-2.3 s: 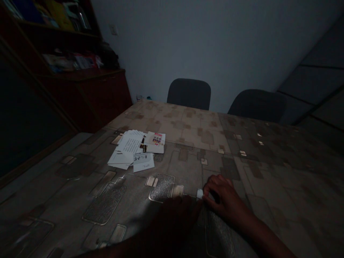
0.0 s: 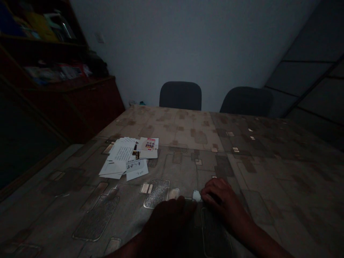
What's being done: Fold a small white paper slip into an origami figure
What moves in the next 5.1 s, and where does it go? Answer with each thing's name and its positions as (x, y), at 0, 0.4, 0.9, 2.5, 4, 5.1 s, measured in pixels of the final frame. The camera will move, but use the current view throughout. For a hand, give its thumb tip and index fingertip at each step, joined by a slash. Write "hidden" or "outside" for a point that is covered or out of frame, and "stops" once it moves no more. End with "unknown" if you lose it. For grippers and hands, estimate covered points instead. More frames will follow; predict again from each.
small folded white paper slip: (197, 196) (197, 196) (198, 196) (197, 196) (189, 196) (195, 199)
left hand: (182, 222)/(194, 207) (182, 219)/(194, 205) (184, 218)/(194, 206) (182, 219)/(193, 206) (186, 191)/(185, 178) (188, 202)/(185, 207)
right hand: (202, 195)/(202, 199) (203, 196)/(203, 200) (204, 195)/(205, 198) (204, 197)/(202, 194) (192, 194)/(196, 199) (199, 197)/(200, 201)

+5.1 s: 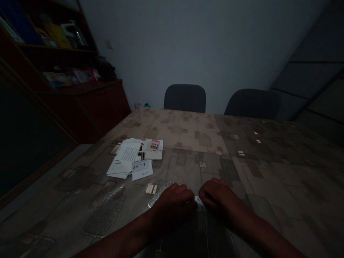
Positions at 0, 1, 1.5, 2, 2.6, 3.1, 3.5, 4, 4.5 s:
left hand: (192, 204)/(189, 209) (193, 206)/(193, 207) (193, 204)/(193, 204) (191, 203)/(193, 204) (185, 216)/(193, 214) (186, 220)/(195, 212) stops
right hand: (203, 200)/(205, 204) (208, 211)/(208, 216) (207, 210)/(209, 214) (207, 208)/(207, 213) (203, 206)/(205, 211) (211, 208)/(213, 214) (214, 223)/(204, 215) (209, 205)/(196, 202) (213, 222)/(204, 218)

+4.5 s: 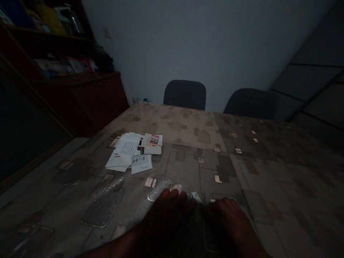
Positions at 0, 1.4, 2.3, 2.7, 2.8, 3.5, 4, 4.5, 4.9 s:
small folded white paper slip: (196, 197) (197, 196) (200, 197) (199, 197) (199, 197) (202, 201) (203, 205) (203, 201) (203, 200)
left hand: (184, 213)/(195, 203) (184, 201)/(184, 207) (192, 199)/(192, 203) (187, 199)/(188, 206) (187, 198)/(187, 204) (193, 206)/(195, 210) (193, 216)/(200, 215) (191, 207)/(197, 206) (193, 212)/(202, 208)
right hand: (210, 215)/(201, 211) (207, 204)/(204, 204) (214, 200)/(208, 202) (200, 195)/(197, 196) (204, 193)/(200, 197) (207, 200)/(206, 204) (210, 207)/(207, 208) (208, 200)/(207, 202) (208, 200)/(208, 203)

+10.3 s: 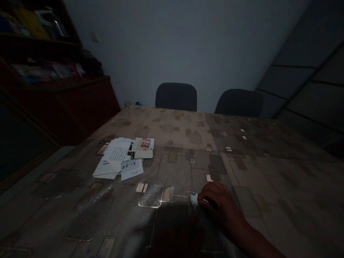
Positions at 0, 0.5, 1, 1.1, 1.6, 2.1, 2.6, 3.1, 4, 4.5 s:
right hand: (198, 200)/(200, 205) (199, 198)/(200, 203) (203, 207)/(202, 211) (203, 207)/(202, 211) (202, 205)/(203, 209) (203, 204)/(202, 207) (202, 204)/(200, 205) (206, 204)/(209, 212) (208, 206)/(203, 209) (216, 210)/(211, 211)

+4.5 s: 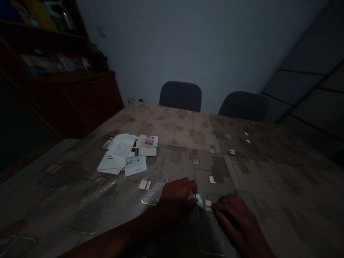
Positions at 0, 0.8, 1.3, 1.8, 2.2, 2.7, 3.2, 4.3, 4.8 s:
small folded white paper slip: (199, 201) (200, 200) (200, 200) (200, 200) (199, 199) (196, 202) (200, 185) (195, 194) (192, 196)
left hand: (194, 200)/(195, 194) (194, 199)/(195, 195) (194, 199)/(195, 194) (195, 200)/(194, 195) (188, 191)/(192, 189) (189, 180)/(191, 180) (200, 186)/(197, 187) (193, 194)/(190, 189) (189, 199)/(190, 193)
right hand: (220, 212)/(214, 213) (209, 227)/(197, 209) (216, 230)/(200, 213) (211, 205)/(205, 202) (204, 204)/(199, 197) (201, 194)/(199, 191) (203, 180)/(204, 185) (203, 192)/(199, 196) (200, 197)/(200, 203)

